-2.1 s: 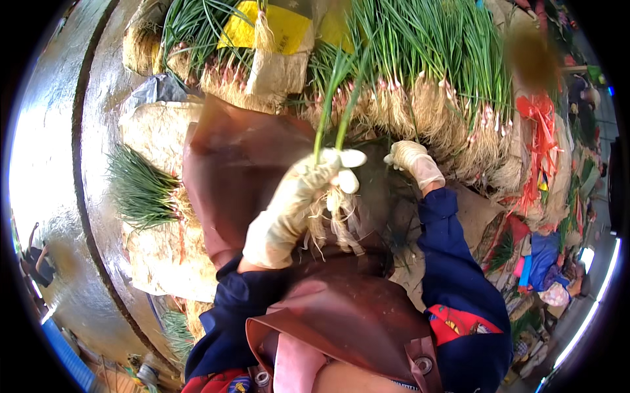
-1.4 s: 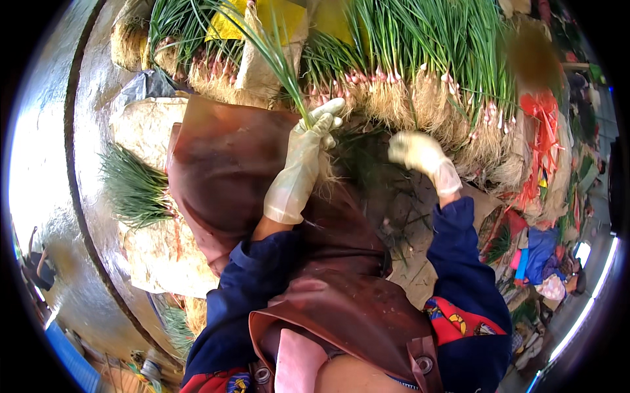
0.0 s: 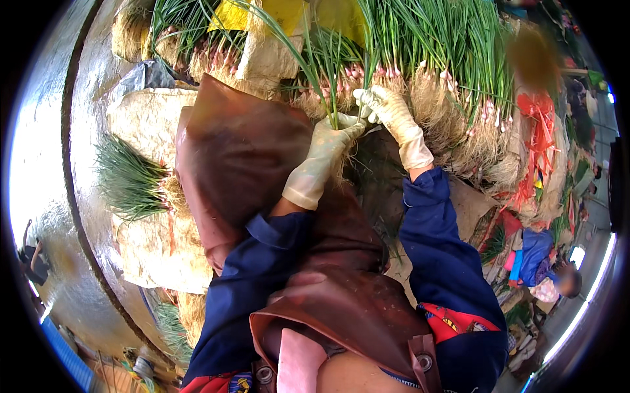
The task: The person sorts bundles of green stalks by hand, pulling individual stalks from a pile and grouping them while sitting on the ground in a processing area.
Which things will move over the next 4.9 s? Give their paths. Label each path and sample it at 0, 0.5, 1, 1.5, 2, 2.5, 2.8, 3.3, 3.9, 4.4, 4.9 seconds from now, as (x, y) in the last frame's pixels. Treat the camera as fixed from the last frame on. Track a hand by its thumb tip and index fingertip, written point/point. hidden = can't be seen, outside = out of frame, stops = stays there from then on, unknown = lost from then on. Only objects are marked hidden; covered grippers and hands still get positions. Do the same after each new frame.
bunch of green onions: (329, 103) (317, 95) (330, 100) (335, 104) (329, 97) (326, 95) (332, 97) (337, 100) (314, 91) (336, 101) (325, 95)
left hand: (362, 127)/(358, 124) (339, 102)/(345, 94) (350, 110)/(357, 110) (362, 122)/(369, 124) (340, 106)/(361, 118) (346, 102)/(348, 100) (347, 104)/(355, 101) (345, 117)/(358, 115) (333, 97)/(337, 91) (351, 118)/(358, 116) (346, 105)/(351, 99)
right hand: (360, 94)/(361, 102) (380, 71)/(392, 75) (359, 102)/(352, 101) (364, 108)/(366, 111) (384, 117)/(383, 120) (358, 113)/(369, 112) (368, 87)/(363, 93) (369, 101)/(374, 105) (368, 55)/(372, 54) (367, 96)/(373, 99) (391, 84)/(397, 87)

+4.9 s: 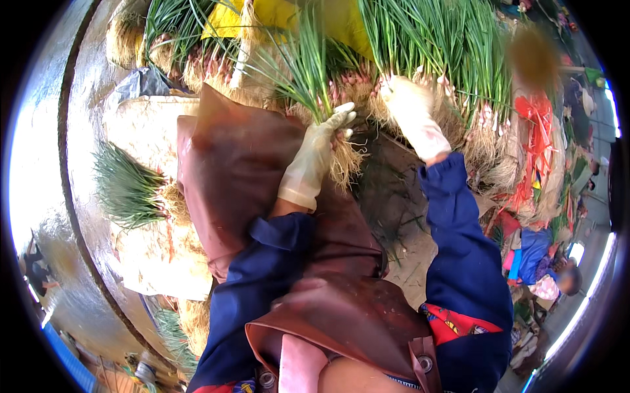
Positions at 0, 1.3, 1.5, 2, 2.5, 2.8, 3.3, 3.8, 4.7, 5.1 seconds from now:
bunch of green onions: (321, 103) (329, 105) (334, 108) (339, 110) (328, 104) (342, 109) (344, 110) (343, 110) (324, 103) (338, 108)
left hand: (342, 113)/(348, 107) (349, 115)/(354, 109) (354, 123)/(354, 124) (358, 127)/(364, 124) (348, 114)/(355, 109) (358, 117)/(368, 116) (360, 124)/(367, 122) (365, 130)/(359, 125) (343, 111)/(349, 110) (357, 121)/(360, 119)
right hand: (387, 90)/(393, 93) (383, 105)/(387, 108) (356, 120)/(367, 120) (366, 119)/(370, 122) (403, 90)/(411, 92) (362, 136)/(364, 140) (377, 95)/(382, 99) (361, 101)/(360, 108) (382, 73)/(394, 78) (367, 94)/(357, 100)

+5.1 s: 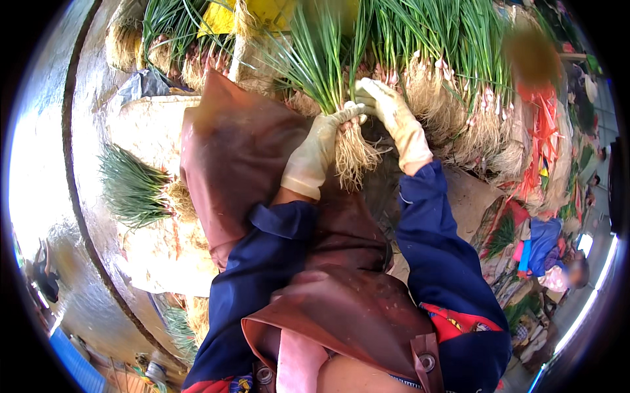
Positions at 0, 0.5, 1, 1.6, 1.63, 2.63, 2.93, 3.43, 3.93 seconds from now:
right hand: (363, 80)/(354, 87) (362, 79)/(353, 82) (391, 101)/(389, 100) (407, 130)/(412, 133) (404, 158)/(411, 159) (368, 69)/(356, 78) (359, 84)/(362, 86) (384, 82)/(399, 90) (396, 100)/(392, 102)

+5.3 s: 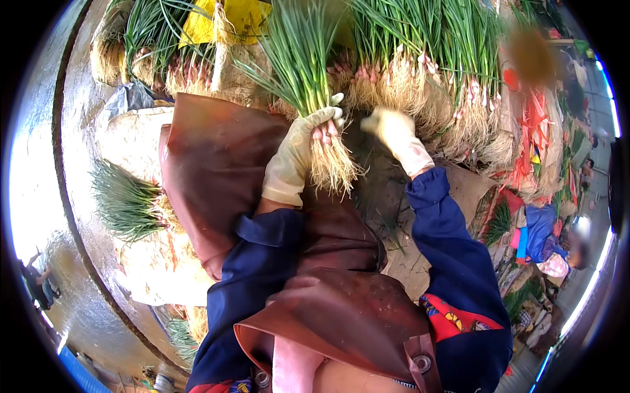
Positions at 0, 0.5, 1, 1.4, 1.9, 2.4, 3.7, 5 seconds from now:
bunch of green onions: (313, 98) (323, 100) (318, 101) (323, 100) (330, 104) (324, 102) (329, 99) (329, 98)
left hand: (329, 107)/(341, 101) (341, 104)/(354, 107) (338, 113)/(344, 114) (339, 114)/(347, 102) (348, 113)/(356, 112) (342, 115)/(350, 103) (344, 117)/(355, 102) (340, 110)/(354, 111)
right hand: (366, 119)/(375, 121) (352, 134)/(357, 124) (342, 89)/(335, 96) (368, 62)/(382, 75) (348, 92)/(344, 96) (361, 84)/(363, 89) (414, 53)/(432, 67) (356, 97)/(345, 94)

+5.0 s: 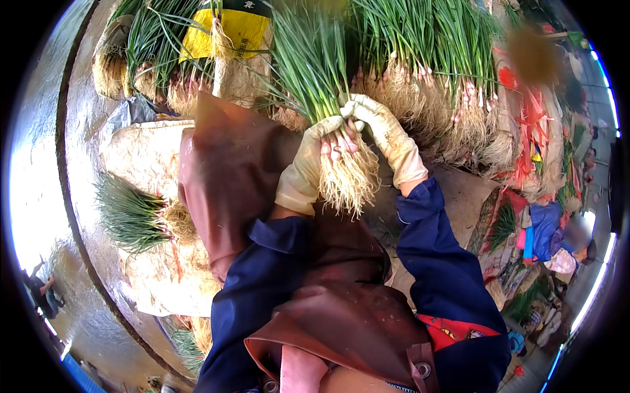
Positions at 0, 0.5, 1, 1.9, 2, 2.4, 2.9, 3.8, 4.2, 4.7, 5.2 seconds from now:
left hand: (336, 119)/(351, 120) (346, 123)/(359, 117) (342, 122)/(352, 122) (329, 122)/(344, 108) (335, 123)/(348, 110) (340, 118)/(354, 107) (338, 119)/(352, 106) (328, 116)/(346, 108) (320, 116)/(340, 105) (325, 115)/(342, 107) (346, 113)/(362, 110)
right hand: (352, 106)/(342, 104) (363, 84)/(355, 86) (367, 93)/(359, 88) (394, 112)/(401, 113) (413, 56)/(416, 59) (380, 86)/(379, 81) (400, 79)/(401, 71) (361, 86)/(344, 98) (360, 76)/(353, 68) (375, 76)/(375, 78) (371, 132)/(374, 125)

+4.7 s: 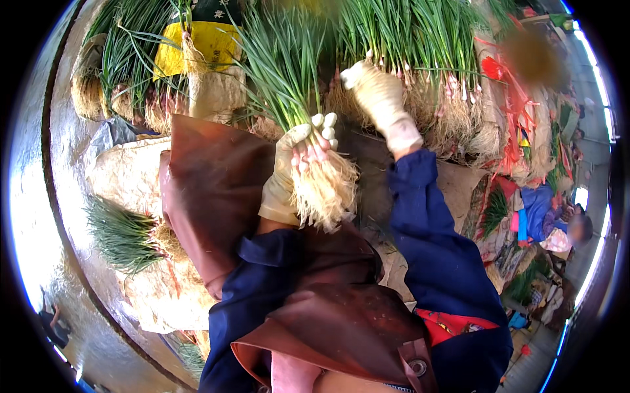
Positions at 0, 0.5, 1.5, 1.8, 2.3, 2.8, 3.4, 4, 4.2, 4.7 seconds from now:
bunch of green onions: (297, 118) (310, 115) stops
left hand: (303, 125)/(320, 115) (325, 122)/(341, 116) (315, 128)/(331, 111) (317, 123)/(335, 116) (320, 127)/(337, 120) (317, 132)/(330, 124) (318, 124)/(332, 112) (312, 125)/(333, 116) (319, 127)/(335, 119) (318, 122)/(334, 110)
right hand: (352, 78)/(353, 80) (352, 137)/(355, 129) (362, 60)/(380, 74) (341, 119)/(347, 122) (325, 90)/(325, 91) (358, 99)/(359, 90) (370, 68)/(380, 79) (332, 91)/(329, 100) (339, 99)/(341, 103) (362, 75)/(376, 84)

